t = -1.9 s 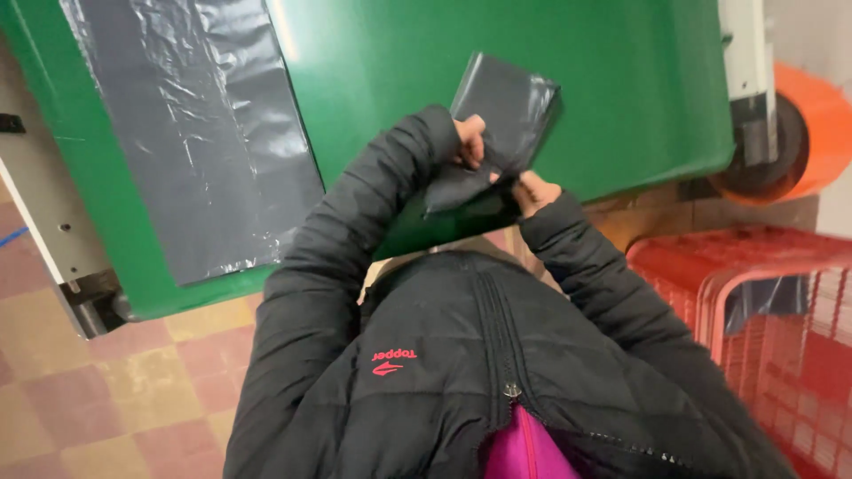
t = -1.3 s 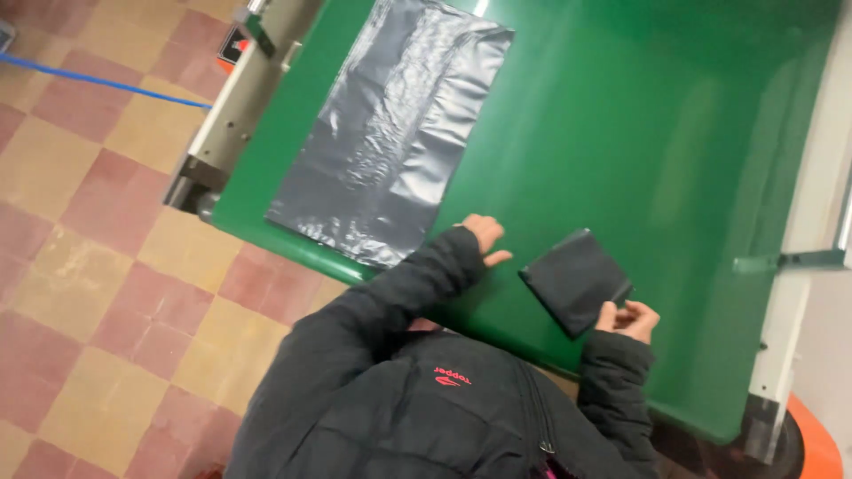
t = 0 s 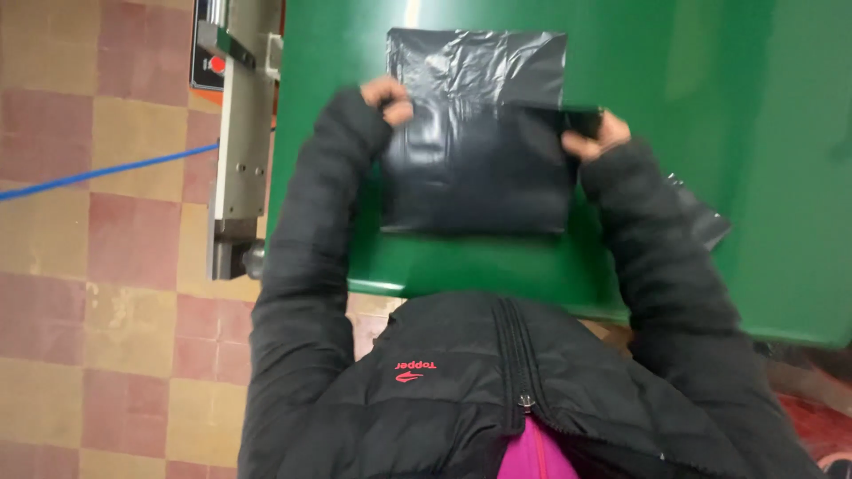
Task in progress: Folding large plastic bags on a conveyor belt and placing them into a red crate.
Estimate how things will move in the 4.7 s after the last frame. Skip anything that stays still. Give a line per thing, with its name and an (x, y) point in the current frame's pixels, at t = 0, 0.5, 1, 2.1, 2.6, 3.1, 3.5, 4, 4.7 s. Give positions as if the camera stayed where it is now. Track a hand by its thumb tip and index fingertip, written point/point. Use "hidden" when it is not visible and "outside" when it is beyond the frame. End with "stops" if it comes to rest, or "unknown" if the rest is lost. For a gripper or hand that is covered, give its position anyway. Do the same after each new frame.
dark gray plastic bag: (698, 216) (698, 216) (698, 216) (604, 241) (618, 294) (730, 229) (730, 247) (730, 247) (785, 253)
dark gray plastic bag: (477, 140) (478, 122) (470, 153) (498, 236) (498, 226) (616, 175) (572, 222) (560, 231) (668, 232)
left hand: (410, 110)/(403, 103) (422, 51)/(407, 31) (354, 114)/(403, 114) (451, 269)/(435, 254) (456, 279)/(438, 278) (570, 233)/(576, 237) (560, 320)/(559, 311) (521, 233)/(521, 233) (634, 235)/(628, 218)
right hand: (563, 142)/(566, 107) (525, 59)/(542, 25) (529, 181)/(523, 175) (623, 254)/(664, 251) (637, 313)/(668, 288) (706, 273)/(755, 231) (577, 291)/(581, 263) (587, 278)/(580, 258) (687, 260)/(730, 236)

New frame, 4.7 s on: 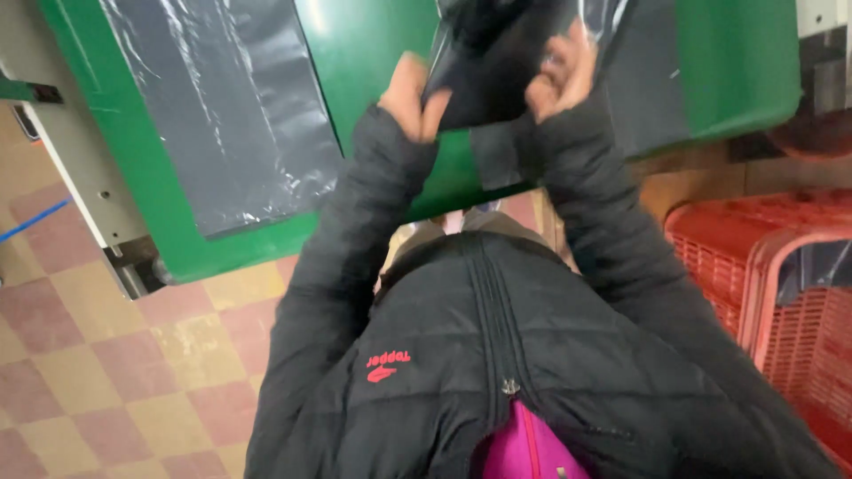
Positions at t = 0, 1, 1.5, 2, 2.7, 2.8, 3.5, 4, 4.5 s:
dark gray plastic bag: (602, 24) outside hidden hidden hidden hidden hidden hidden hidden
dark gray plastic bag: (499, 64) outside hidden hidden hidden hidden hidden hidden hidden
dark gray plastic bag: (224, 106) (224, 106) (224, 106) (224, 106) (208, 129) (197, 126) (245, 84) (269, 4) (255, 63)
left hand: (443, 87)/(428, 71) outside (803, 177)/outside (394, 147)/(382, 128) (328, 195)/(311, 166) (322, 185)/(311, 164) (187, 95)/(186, 73) outside (184, 71)/(231, 57)
right hand: (530, 86)/(567, 34) outside unknown

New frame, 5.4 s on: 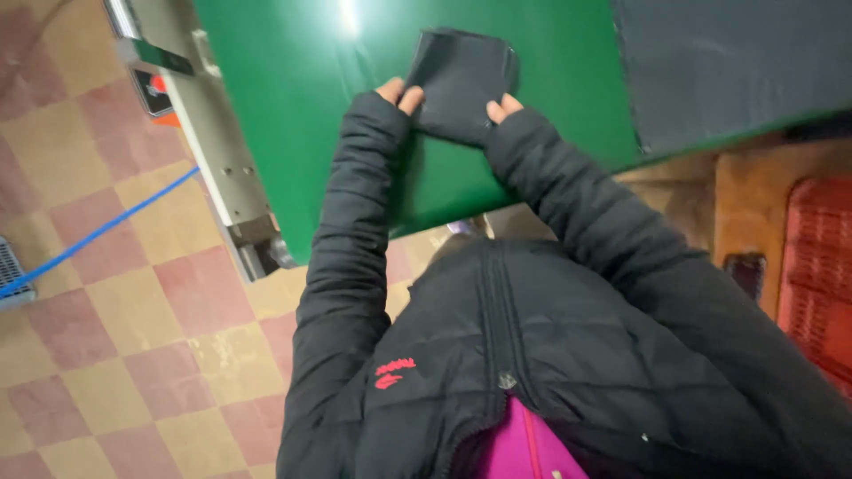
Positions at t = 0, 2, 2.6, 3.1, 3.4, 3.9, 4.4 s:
dark gray plastic bag: (461, 87) (457, 82) (457, 82) (457, 116) (518, 115) (568, 148) (554, 125)
dark gray plastic bag: (735, 64) (551, 43) (572, 60) (590, 48) (594, 83) (568, 60) (542, 36)
left hand: (415, 98)/(405, 90) outside (570, 82)/(546, 26) (426, 106)/(406, 97) (474, 120)/(461, 110) (531, 135)/(525, 115) (526, 116)/(517, 91)

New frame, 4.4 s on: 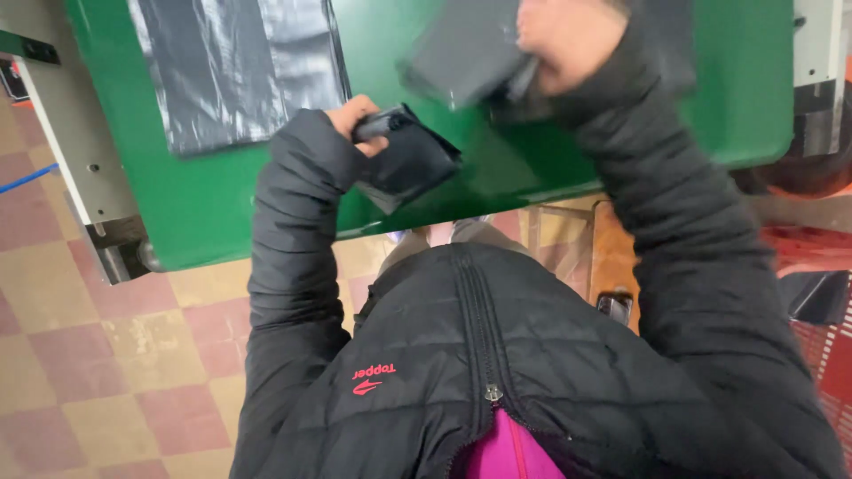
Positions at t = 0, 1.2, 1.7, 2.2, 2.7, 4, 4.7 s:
dark gray plastic bag: (406, 157) (369, 101) (369, 101) (369, 147) (292, 184) hidden hidden
dark gray plastic bag: (473, 53) (550, 77) (511, 103) (391, 134) (297, 181) hidden hidden
dark gray plastic bag: (240, 69) (240, 69) (240, 69) (240, 69) (240, 69) (240, 69) (248, 108)
left hand: (385, 144)/(377, 118) (509, 48)/(488, 45) (474, 100)/(464, 72) (382, 96)/(361, 62) (279, 181)/(241, 167) (348, 195)/(310, 152) (256, 202)/(243, 180)
right hand: (539, 81)/(523, 75) (582, 83)/(563, 68) (539, 110)/(561, 37) (402, 137)/(415, 103) (317, 169)/(295, 128) (458, 187)/(462, 160) (343, 172)/(326, 169)

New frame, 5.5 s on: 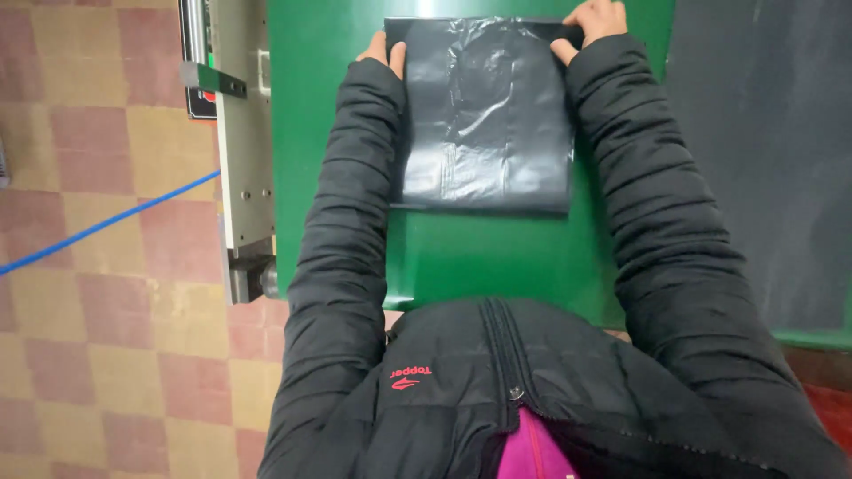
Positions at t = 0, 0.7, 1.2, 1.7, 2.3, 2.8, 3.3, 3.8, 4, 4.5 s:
dark gray plastic bag: (485, 114) (464, 162) (465, 170) (497, 202) (454, 197) stops
dark gray plastic bag: (769, 160) (769, 160) (769, 160) (769, 160) (769, 160) (749, 235) (719, 185) (693, 160) (675, 156) (710, 209)
left hand: (400, 44)/(381, 30) (348, 114)/(416, 114) (397, 216)/(397, 197) (457, 173)/(451, 173) (574, 274)/(568, 247) (662, 303)/(674, 289) (718, 132)/(705, 120) (685, 99)/(669, 66) (663, 144)/(658, 140) (535, 202)/(528, 159)
right hand: (553, 44)/(570, 24) (536, 167)/(528, 163) (458, 230)/(451, 197) (516, 221)/(507, 203) (789, 279)/(850, 292) outside outside (758, 82)/(793, 44) (777, 100)/(800, 83) (733, 259)/(734, 240)

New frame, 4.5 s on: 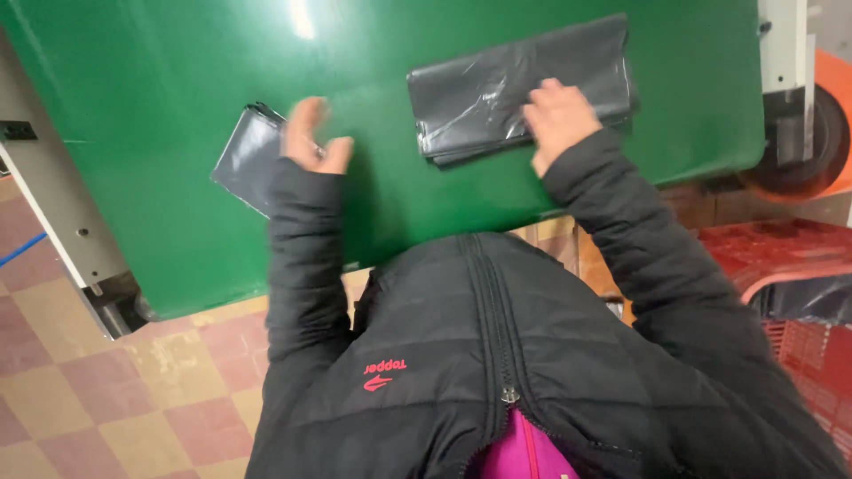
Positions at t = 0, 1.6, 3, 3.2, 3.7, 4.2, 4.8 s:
dark gray plastic bag: (253, 160) (372, 219) (330, 174) stops
dark gray plastic bag: (519, 90) (403, 82) (475, 118) (481, 116) (494, 92) (445, 123) (390, 136)
left hand: (345, 142)/(315, 100) (345, 209)/(345, 183) (493, 220)/(489, 215) (499, 227)/(496, 218) (460, 90)/(439, 86) (412, 146)/(398, 126) (134, 139)/(113, 132)
right hand: (539, 133)/(530, 113) (442, 83)/(428, 80) (518, 164)/(493, 139) (513, 186)/(491, 172) (526, 85)/(534, 96) (456, 106)/(457, 78) (409, 147)/(411, 111)

